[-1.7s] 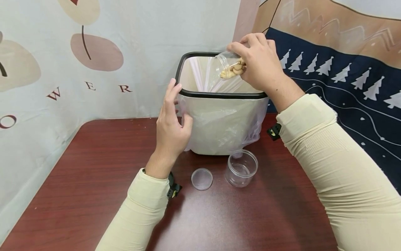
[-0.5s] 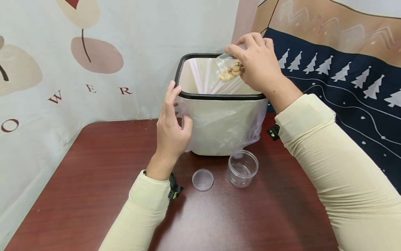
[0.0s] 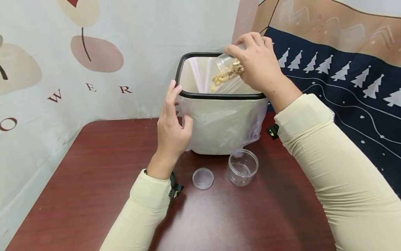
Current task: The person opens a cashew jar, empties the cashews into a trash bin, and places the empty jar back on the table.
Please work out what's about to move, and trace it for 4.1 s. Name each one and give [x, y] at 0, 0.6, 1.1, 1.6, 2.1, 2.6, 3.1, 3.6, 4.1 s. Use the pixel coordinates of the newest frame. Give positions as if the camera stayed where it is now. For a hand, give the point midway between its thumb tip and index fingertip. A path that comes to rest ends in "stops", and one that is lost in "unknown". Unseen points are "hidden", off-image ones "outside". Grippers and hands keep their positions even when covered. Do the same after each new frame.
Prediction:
cashews: [229, 73] [232, 70] [232, 70] [233, 71] [231, 72] [222, 83] hidden hidden hidden
right hand: [230, 60] [229, 59] [230, 58] [230, 57] [229, 56] [229, 55] [230, 54] [225, 47] [227, 47]

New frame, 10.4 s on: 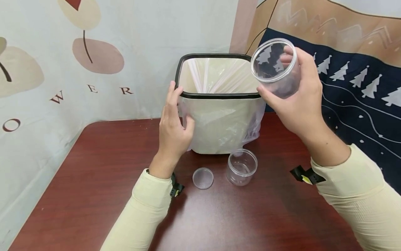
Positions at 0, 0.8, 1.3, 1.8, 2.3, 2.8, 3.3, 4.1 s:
tall clear plastic jar: [276, 68] [278, 92] [278, 104] [279, 116] [280, 129] [276, 135] [274, 138] hidden
right hand: [265, 69] [266, 93] [265, 106] [266, 117] [268, 129] [264, 135] [263, 136] unknown

